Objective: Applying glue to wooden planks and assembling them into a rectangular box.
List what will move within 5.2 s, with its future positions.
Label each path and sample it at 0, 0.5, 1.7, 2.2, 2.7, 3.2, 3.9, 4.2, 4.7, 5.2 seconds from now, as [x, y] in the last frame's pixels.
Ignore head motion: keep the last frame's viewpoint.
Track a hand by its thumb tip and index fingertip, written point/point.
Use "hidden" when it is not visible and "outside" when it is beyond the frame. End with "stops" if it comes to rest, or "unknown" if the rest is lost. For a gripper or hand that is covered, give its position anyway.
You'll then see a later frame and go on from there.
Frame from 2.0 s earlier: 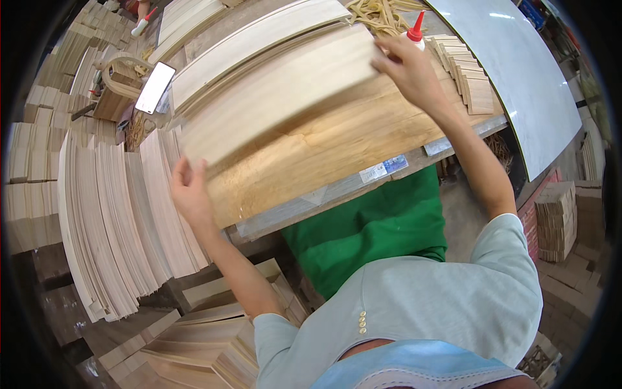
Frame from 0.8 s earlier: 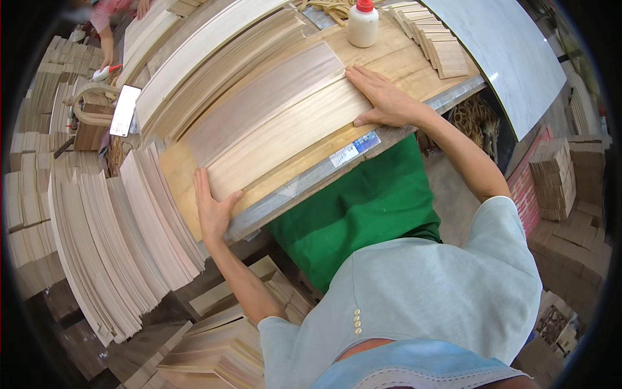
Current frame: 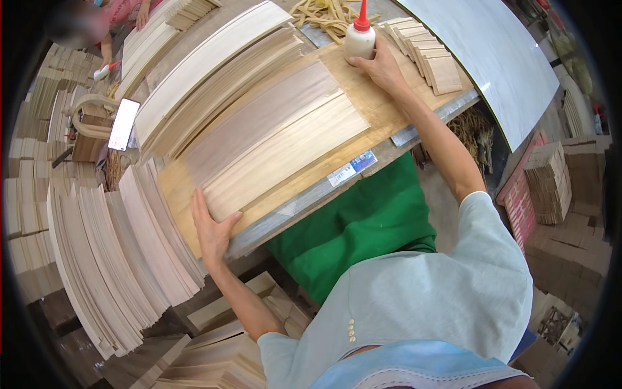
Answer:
white glue bottle with red nozzle: [360, 41] [263, 162] [168, 140] [170, 140] [205, 100] [288, 44] [332, 34] [207, 137] [180, 169] [191, 162]
left hand: [235, 213]/[200, 190] [306, 147]/[287, 121] [266, 193]/[227, 158] [265, 192]/[228, 159] [262, 193]/[226, 161] [258, 195]/[224, 161] [232, 203]/[197, 174] [230, 205]/[194, 179] stops
right hand: [348, 57]/[360, 35] [332, 154]/[303, 111] [191, 131]/[196, 100] [188, 133]/[193, 103] [227, 92]/[231, 67] [303, 40]/[303, 22] [350, 26]/[347, 14] [237, 112]/[237, 93] [196, 159]/[197, 128] [208, 150]/[207, 117]

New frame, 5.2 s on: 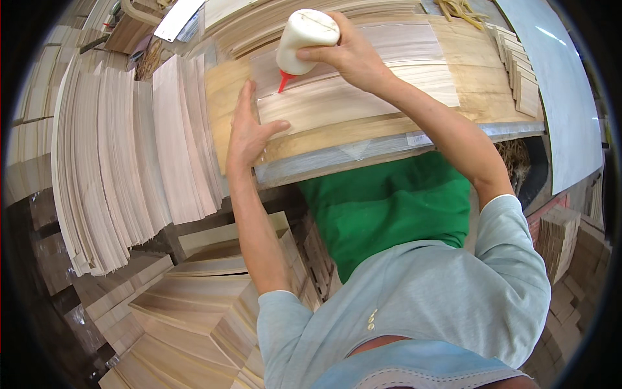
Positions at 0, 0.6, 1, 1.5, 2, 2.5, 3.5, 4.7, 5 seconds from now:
white glue bottle with red nozzle: [304, 43] [453, 36] [492, 45] [499, 50] [482, 37] [481, 42] [493, 66] [510, 111] [515, 106]
left hand: [286, 124]/[250, 82] [281, 125]/[252, 82] [278, 127]/[253, 82] [361, 123]/[361, 58] [370, 128]/[366, 59] [370, 126]/[367, 60] [365, 122]/[366, 59] [371, 122]/[370, 58] [374, 119]/[370, 60]
right hand: [301, 52]/[307, 20] [455, 44]/[457, 19] [494, 50]/[497, 29] [507, 52]/[499, 44] [489, 35]/[487, 33] [485, 39]/[484, 40] [499, 66]/[496, 62] [518, 113]/[513, 104] [524, 108]/[516, 96]

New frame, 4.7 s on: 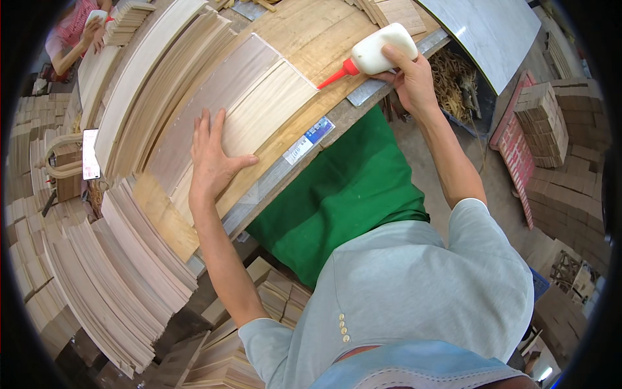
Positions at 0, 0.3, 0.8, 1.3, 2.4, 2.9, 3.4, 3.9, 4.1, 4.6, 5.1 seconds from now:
white glue bottle with red nozzle: [380, 51] [381, 41] [138, 164] [143, 210] [129, 190] [128, 173] [126, 157] outside outside [291, 9] [289, 7]
left hand: [255, 162]/[220, 111] [257, 157]/[222, 111] [264, 147]/[228, 108] [263, 146]/[229, 112] [267, 144]/[230, 104] [266, 145]/[228, 102] [268, 146]/[230, 105] [264, 152]/[226, 108] [260, 156]/[223, 114] [145, 231]/[129, 240] [143, 238]/[128, 247]
right hand: [387, 47]/[382, 39] [389, 36]/[377, 29] [139, 165]/[134, 148] [145, 213]/[132, 191] [129, 193]/[110, 170] [124, 178]/[108, 148] [126, 160]/[108, 132] outside outside [288, 12]/[279, 8] [281, 19]/[268, 15]

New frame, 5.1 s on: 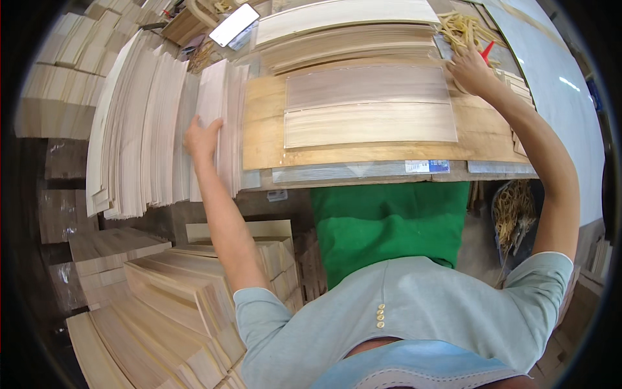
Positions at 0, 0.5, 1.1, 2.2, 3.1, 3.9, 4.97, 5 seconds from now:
long thin wooden panel: [208, 122] [303, 95] [380, 94] [371, 96] [383, 91] [380, 91] [366, 121] [366, 122]
small square wooden end piece: [524, 129] [524, 129] [524, 129] [524, 129] [524, 136] [464, 109] stops
left hand: [219, 122]/[194, 116] [278, 157]/[266, 125] [282, 107]/[281, 102] [284, 99]/[282, 90] [346, 90]/[346, 84] [348, 92]/[347, 85] [344, 110]/[343, 84] [342, 113]/[340, 85]
right hand: [460, 74]/[453, 64] [453, 107]/[450, 70] [452, 93]/[450, 84] [451, 94]/[449, 85] [530, 146]/[534, 141] [461, 120]/[468, 108] [507, 143]/[532, 134] [506, 144]/[532, 134]

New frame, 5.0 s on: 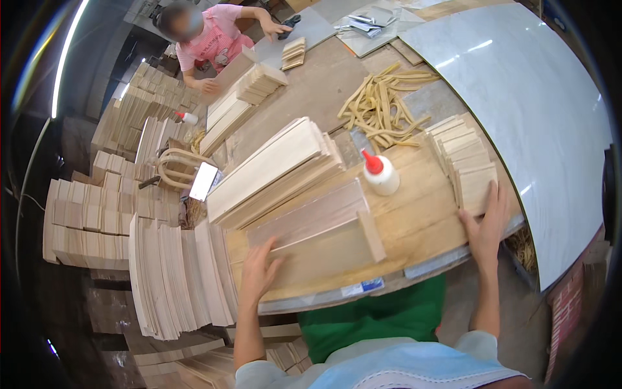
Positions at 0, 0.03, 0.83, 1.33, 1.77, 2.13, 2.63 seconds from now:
long thin wooden panel: [311, 255] [311, 256] [314, 254] [301, 235] stops
small square wooden end piece: [477, 190] [477, 190] [492, 204] [315, 296] [231, 293] [239, 277] [240, 275]
left hand: [284, 259]/[276, 238] [282, 261]/[274, 240] [281, 281]/[259, 260] [324, 308]/[315, 289] [236, 300]/[233, 295] [244, 283]/[242, 277] [244, 281]/[241, 274]
right hand: [468, 212]/[498, 183] [466, 214]/[497, 184] [508, 209]/[518, 195] [346, 287]/[344, 270] [407, 226]/[408, 201] [410, 220]/[411, 196] [404, 225]/[405, 206]

